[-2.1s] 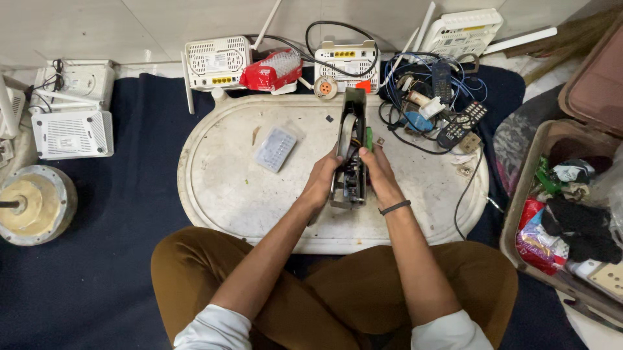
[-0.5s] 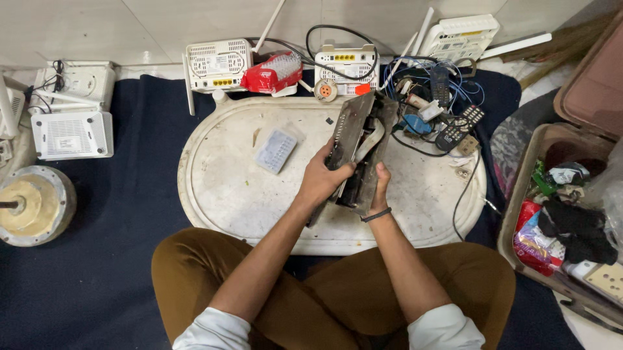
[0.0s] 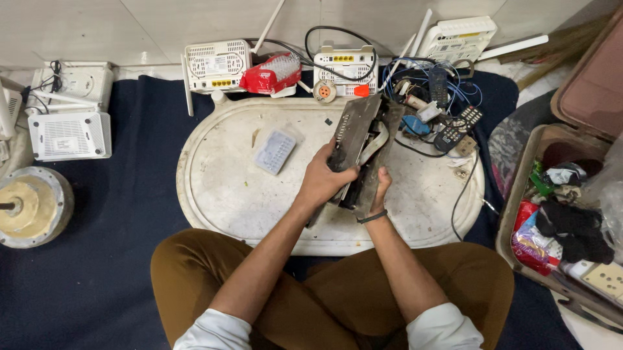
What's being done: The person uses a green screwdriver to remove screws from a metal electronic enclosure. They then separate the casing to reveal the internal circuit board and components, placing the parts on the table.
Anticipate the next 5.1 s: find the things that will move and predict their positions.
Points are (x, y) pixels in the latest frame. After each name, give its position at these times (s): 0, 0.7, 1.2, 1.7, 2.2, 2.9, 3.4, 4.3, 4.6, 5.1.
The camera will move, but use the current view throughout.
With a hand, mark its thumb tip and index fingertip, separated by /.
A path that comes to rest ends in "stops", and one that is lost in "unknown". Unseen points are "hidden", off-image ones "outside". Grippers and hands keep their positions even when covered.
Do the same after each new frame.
grey vented metal cover: (350, 138) (318, 171) (331, 190) (331, 190) (331, 190) (329, 182) (313, 180) (277, 172) (267, 177) (270, 179)
dark metal enclosure base: (372, 159) (347, 173) (356, 189) (357, 192) (355, 192) (369, 177) (382, 172) (374, 176) (370, 181) (365, 183)
small square green circuit board: hidden hidden hidden hidden hidden (364, 145) (381, 143) (372, 151) (366, 155) (362, 158)
left hand: (356, 171)/(334, 140) (328, 139)/(302, 109) (342, 153)/(328, 129) (342, 154)/(328, 130) (343, 157)/(328, 132) (340, 152)/(326, 123) (289, 128)/(303, 114) (266, 118)/(285, 128) (264, 128)/(268, 143) (276, 144)/(263, 133)
right hand: (385, 166)/(361, 150) (358, 181)/(340, 147) (370, 178)/(348, 143) (362, 173)/(347, 143) (358, 175)/(346, 141) (400, 154)/(374, 143) (425, 149)/(403, 137) (413, 151)/(389, 142) (406, 153)/(384, 146) (398, 154)/(380, 151)

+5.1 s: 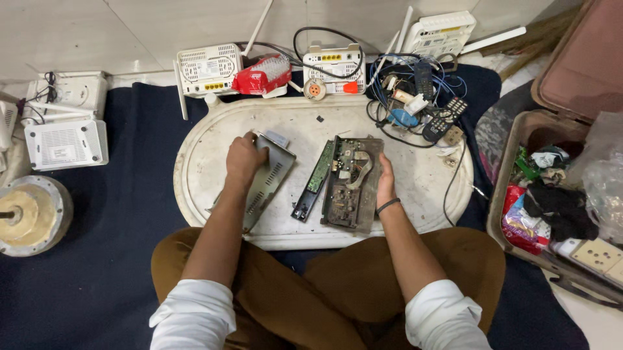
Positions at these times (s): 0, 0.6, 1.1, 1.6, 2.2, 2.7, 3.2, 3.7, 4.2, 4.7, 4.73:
grey vented metal cover: (261, 183) (254, 187) (246, 192) (239, 187) stops
dark metal enclosure base: (352, 183) (352, 182) (355, 180) (354, 181) (350, 181) (343, 185) (343, 185) (342, 185) (334, 183) stops
narrow black panel with green circuit strip: (314, 181) (320, 182) (321, 183) (321, 183) (314, 180) (297, 174) (295, 168) stops
green screwdriver: hidden hidden hidden hidden hidden (369, 153) (370, 156) (352, 165) (351, 170) (355, 163) (355, 163)
small square green circuit board: (349, 158) (348, 160) (353, 157) (351, 158) (344, 158) (329, 160) stops
left hand: (266, 149)/(253, 139) (316, 169)/(317, 154) (296, 164)/(295, 158) (311, 165)/(311, 154) (311, 173)/(305, 176) (297, 167)/(286, 168) (314, 175)/(307, 175) (324, 182)/(315, 178) (317, 180)/(309, 180) (327, 177)/(327, 161) (329, 177)/(329, 162)
right hand: (384, 154)/(366, 152) (379, 154)/(375, 156) (384, 153)/(371, 154) (383, 153)/(379, 155) (378, 154)/(369, 153) (366, 157)/(366, 154) (361, 162)/(369, 156) (336, 179)/(350, 173) (340, 180)/(345, 179) (343, 172)/(344, 170) (343, 172)/(344, 170)

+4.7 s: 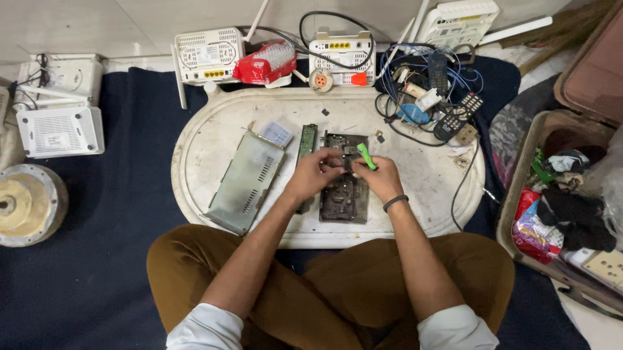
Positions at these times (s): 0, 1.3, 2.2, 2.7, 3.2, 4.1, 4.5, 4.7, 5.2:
green screwdriver: (367, 157) (370, 153) (364, 161) (366, 159) (358, 165) stops
left hand: (340, 172)/(340, 156) (330, 161)/(334, 156) (345, 177)/(348, 160) (344, 175)/(343, 159) (342, 172)/(341, 157) (324, 157)/(327, 152) (322, 157)/(325, 152) (322, 159)/(325, 152) (343, 170)/(343, 155)

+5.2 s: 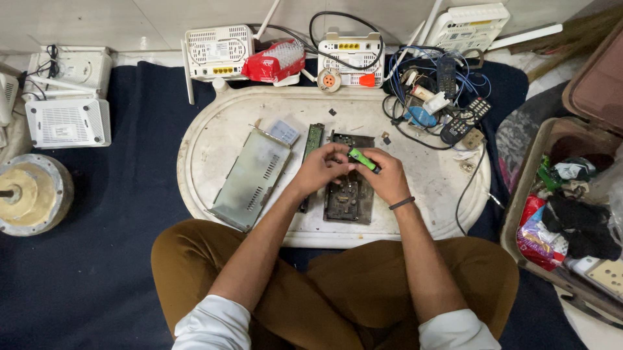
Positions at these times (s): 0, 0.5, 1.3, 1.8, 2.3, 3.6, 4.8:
green screwdriver: (364, 160) (381, 149) (369, 155) (389, 148) (389, 149) (370, 160) (366, 160)
left hand: (350, 166)/(349, 152) (331, 146)/(335, 137) (341, 153)/(345, 142) (337, 168)/(325, 156) stops
right hand: (355, 166)/(359, 152) (370, 150)/(373, 139) (358, 161)/(359, 149) (378, 150)/(372, 152) (379, 150)/(373, 152) (358, 168)/(366, 156) (361, 165)/(368, 159)

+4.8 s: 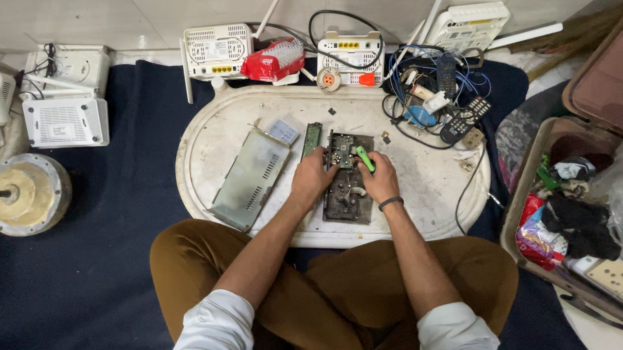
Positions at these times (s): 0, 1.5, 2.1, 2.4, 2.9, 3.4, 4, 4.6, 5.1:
green screwdriver: (366, 159) (386, 157) (392, 155) (391, 152) (390, 152) (389, 152) (384, 152) (383, 150) (396, 149)
small square green circuit board: (344, 152) (359, 157) (370, 151) (369, 148) (369, 150) (368, 150) (363, 152) (362, 150) (374, 145)
left hand: (337, 166)/(325, 155) (333, 170)/(325, 153) (333, 167)/(326, 152) (334, 164)/(328, 149) (329, 155)/(325, 148) (325, 155)/(326, 148) (334, 167)/(330, 151) (329, 165)/(326, 150) (329, 164)/(327, 149)
right hand: (361, 165)/(367, 159) (367, 162)/(376, 158) (376, 155)/(379, 162) (374, 154)/(376, 159) (376, 155)/(376, 162) (375, 154)/(377, 161) (372, 157)/(372, 161) (369, 155)/(371, 160) (384, 154)/(382, 159)

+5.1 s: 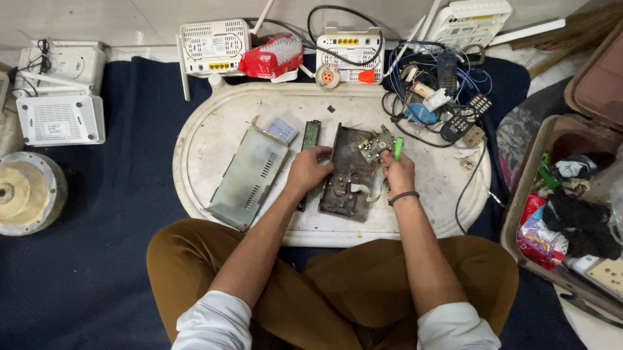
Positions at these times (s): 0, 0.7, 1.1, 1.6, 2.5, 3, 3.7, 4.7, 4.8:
green screwdriver: (397, 150) (399, 149) (395, 148) (388, 148) (384, 147) (378, 151) (388, 151) stops
small square green circuit board: (376, 145) (377, 143) (371, 144) (365, 146) (352, 144) (344, 137) stops
left hand: (330, 164)/(328, 149) (331, 164)/(328, 149) (331, 164)/(329, 149) (334, 155)/(329, 142) (341, 155)/(339, 139) (337, 147)/(331, 134) stops
right hand: (386, 154)/(383, 159) (386, 151)/(385, 157) (381, 151)/(383, 157) (373, 150)/(373, 153) (365, 155)/(365, 144) (365, 152)/(360, 151) (369, 159)/(374, 157) (370, 156)/(374, 148) (372, 155)/(374, 150)

